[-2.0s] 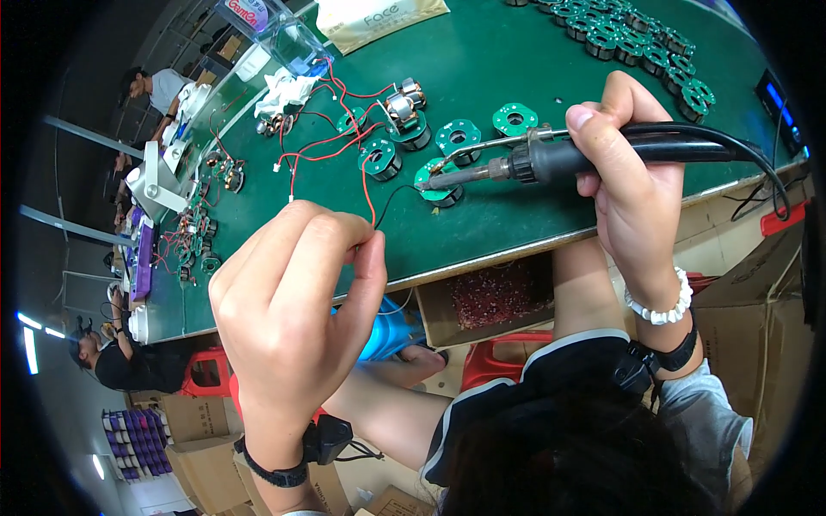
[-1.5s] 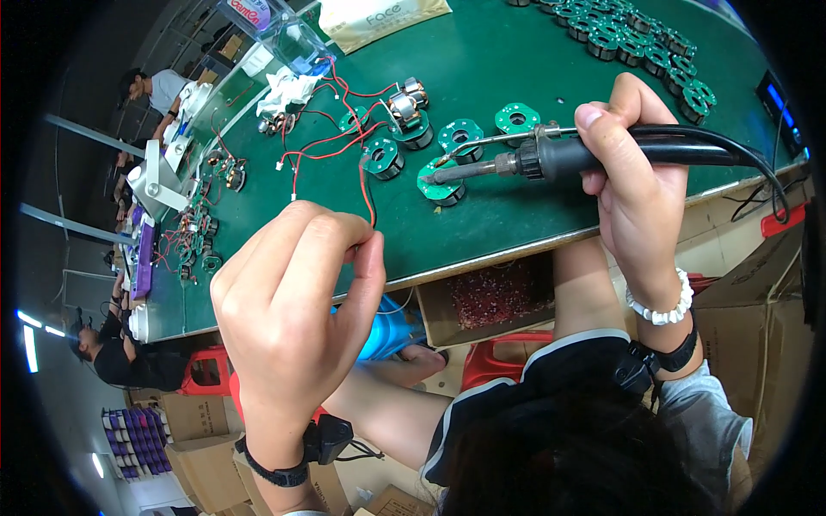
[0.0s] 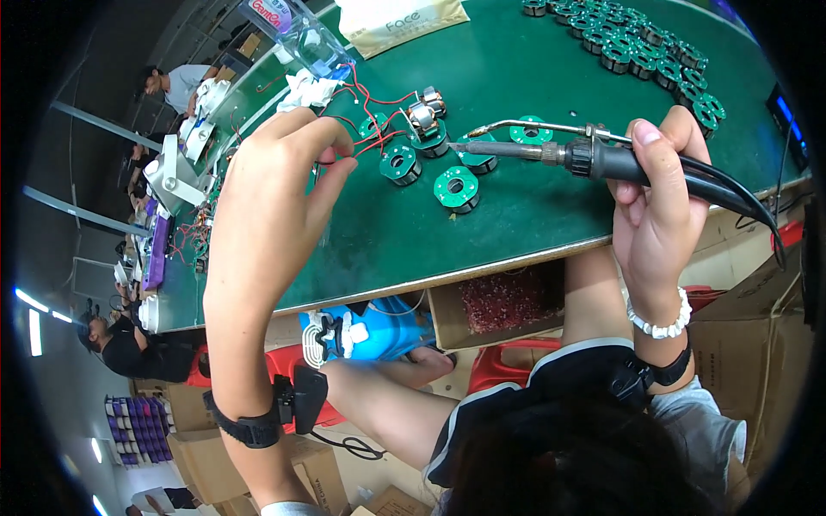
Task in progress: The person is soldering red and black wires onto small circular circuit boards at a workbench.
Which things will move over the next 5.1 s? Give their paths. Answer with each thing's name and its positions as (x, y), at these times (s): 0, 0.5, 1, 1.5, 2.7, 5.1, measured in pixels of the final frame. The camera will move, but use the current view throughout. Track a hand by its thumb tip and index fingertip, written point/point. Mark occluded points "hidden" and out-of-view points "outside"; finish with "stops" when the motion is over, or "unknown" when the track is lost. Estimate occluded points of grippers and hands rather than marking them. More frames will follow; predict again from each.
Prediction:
black soldering iron with solder feed tube: (596, 159) (599, 161) (602, 159) (595, 157) (561, 192) (590, 169)
round green circuit board: (456, 188) (456, 188) (456, 188) (504, 174) stops
round green circuit board: (422, 120) (413, 187) (412, 214) (467, 194) (459, 211) (459, 211)
round green circuit board: (400, 164) (384, 190) (390, 186) stops
round green circuit board: (431, 139) (389, 154) stops
red and black wire pair: (359, 150) (355, 130) (363, 189) (426, 149) (420, 237) hidden
left hand: (342, 161)/(334, 154) (329, 124)/(322, 124) (334, 193)/(329, 189) (387, 150)/(391, 144) (383, 247)/(390, 242) (478, 344)/(476, 328)
right hand: (642, 128)/(661, 158) (644, 127)/(662, 161) (650, 126)/(664, 158) (646, 125)/(662, 154) (595, 141)/(629, 170) (636, 134)/(655, 159)

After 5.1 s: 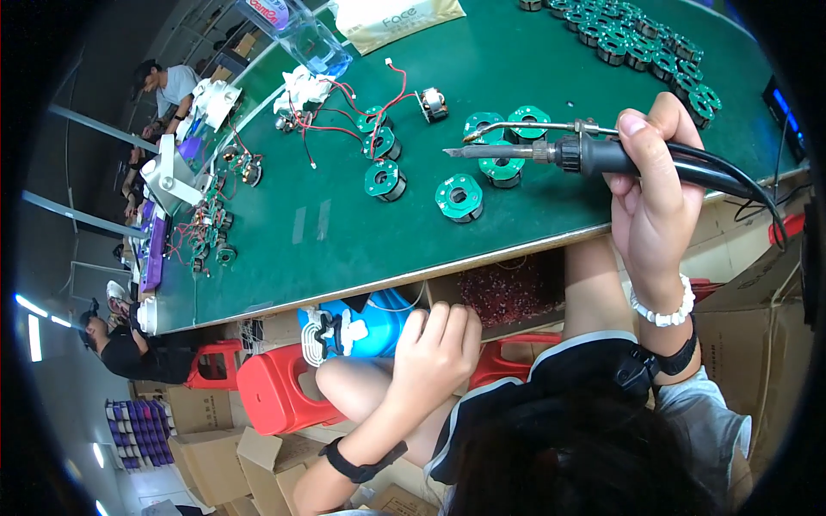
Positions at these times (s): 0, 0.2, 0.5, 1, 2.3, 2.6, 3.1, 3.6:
black soldering iron with solder feed tube: (587, 156) (588, 155) (595, 154) (629, 148) (571, 150) (563, 149) (556, 149) (554, 149)
round green circuit board: (385, 181) (385, 181) (385, 181) (438, 161) (455, 161) stops
red and black wire pair: (395, 98) (395, 98) (395, 98) (407, 151) (403, 153) (402, 153) stops
left hand: (478, 337)/(476, 321) (478, 341)/(469, 319) (376, 181)/(356, 150) (378, 155)/(383, 154) (381, 166)/(379, 164) (378, 163)/(377, 158) (377, 166)/(378, 161) (382, 168)/(380, 163)
right hand: (632, 120)/(652, 145) (631, 118)/(653, 148) (641, 121)/(660, 152) (674, 126)/(685, 157) (609, 108)/(634, 138) (599, 107)/(624, 135) (587, 106)/(614, 135) (587, 107)/(611, 133)

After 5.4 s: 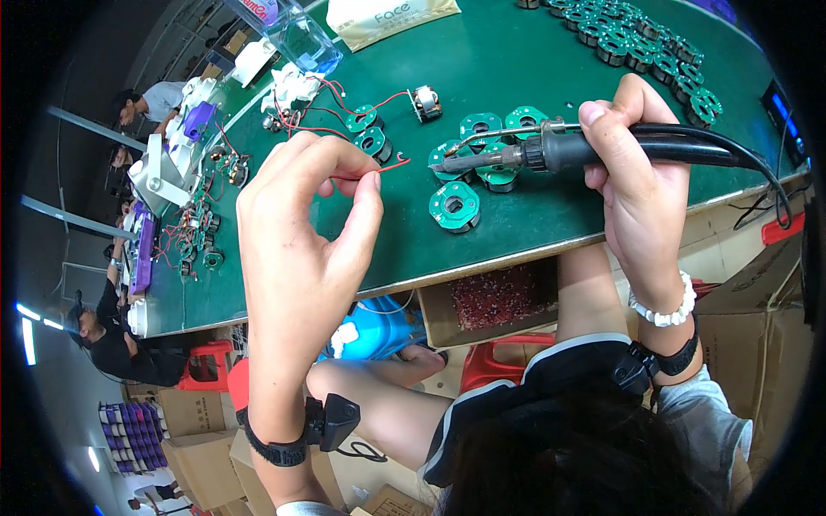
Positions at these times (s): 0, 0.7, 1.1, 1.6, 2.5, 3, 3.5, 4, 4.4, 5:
black soldering iron with solder feed tube: (552, 151) (583, 131) (596, 128) (599, 130) (582, 128) (533, 116) (522, 120) stops
round green circuit board: (425, 103) (425, 103) (425, 103) (428, 97) (437, 131) (429, 137) stops
red and black wire pair: (377, 106) (377, 106) (395, 93) (387, 90) (408, 116) (387, 133) (385, 136) (382, 136) (383, 136) (375, 140)
left hand: (365, 181)/(360, 177) (463, 367)/(463, 343) (358, 136)/(378, 111) (363, 93)/(358, 87) (390, 113)/(379, 133) (359, 143)/(359, 139) (348, 145)/(351, 139) (350, 148)/(353, 142) (351, 148)/(352, 140) (343, 153)/(340, 150)
right hand: (590, 106)/(614, 137) (627, 102)/(646, 133) (648, 101)/(662, 138) (652, 105)/(666, 139) (630, 98)/(646, 131) (575, 77)/(599, 111) (557, 80)/(584, 111) (550, 74)/(579, 110) (547, 78)/(575, 111) (551, 81)/(580, 112)

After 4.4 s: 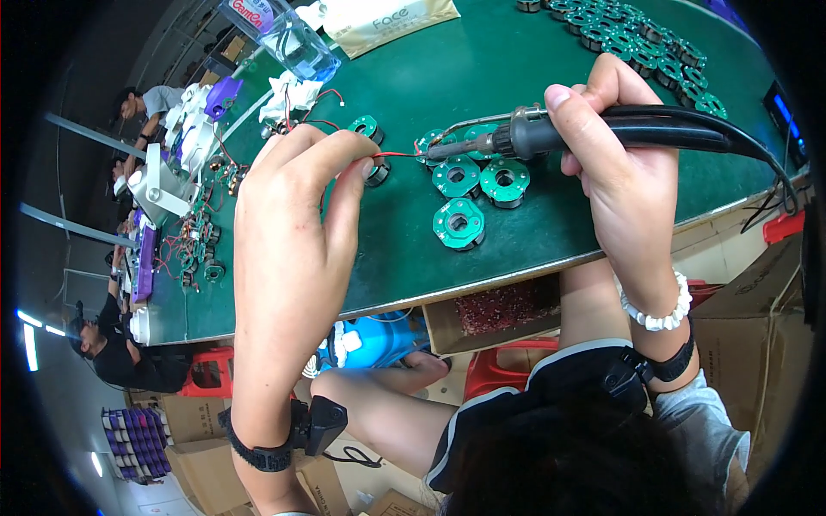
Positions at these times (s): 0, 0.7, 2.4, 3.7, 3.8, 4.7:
black soldering iron with solder feed tube: (523, 137) (527, 139) (523, 139) (575, 126) (571, 125) (511, 176)
round green circuit board: (377, 170) (377, 170) (377, 170) (373, 165) (369, 170) (417, 209)
red and black wire pair: (386, 154) (378, 158) (372, 167) hidden hidden hidden
red and black wire pair: hidden hidden hidden (330, 167) (343, 173) (361, 220)
left hand: (353, 166)/(354, 158) (345, 171)/(342, 168) (342, 176)/(337, 171) (303, 169)/(307, 149) (319, 176)/(317, 167) (352, 222)/(346, 215)
right hand: (557, 94)/(584, 128) (561, 97)/(590, 129) (558, 100)/(586, 131) (621, 95)/(638, 132) (619, 94)/(638, 128) (548, 117)/(585, 150)

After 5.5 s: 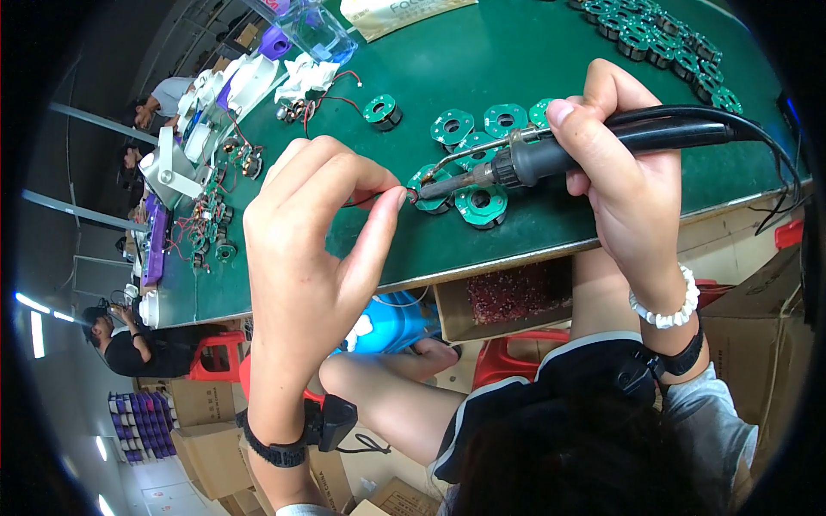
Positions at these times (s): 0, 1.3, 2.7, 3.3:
black soldering iron with solder feed tube: hidden (518, 159) (558, 131) (580, 110)

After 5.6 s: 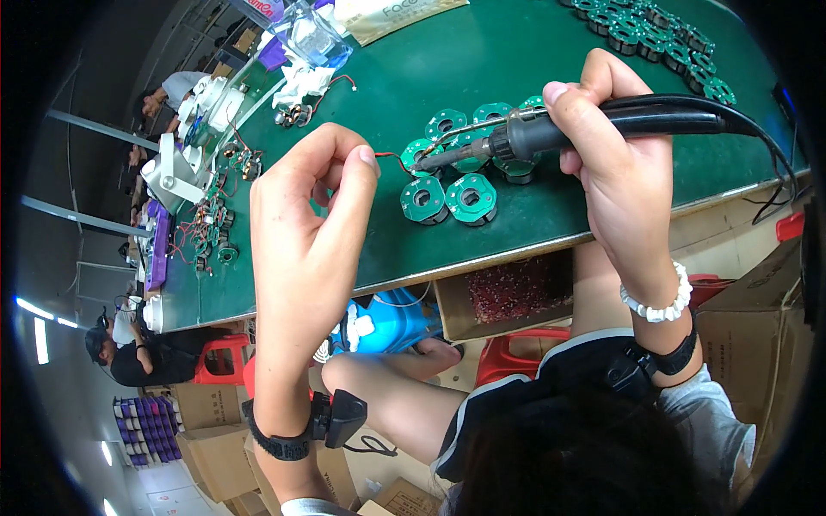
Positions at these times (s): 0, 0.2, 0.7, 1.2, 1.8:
left hand: (367, 150)/(363, 176) (367, 151)/(359, 173) (355, 158)/(347, 178) stops

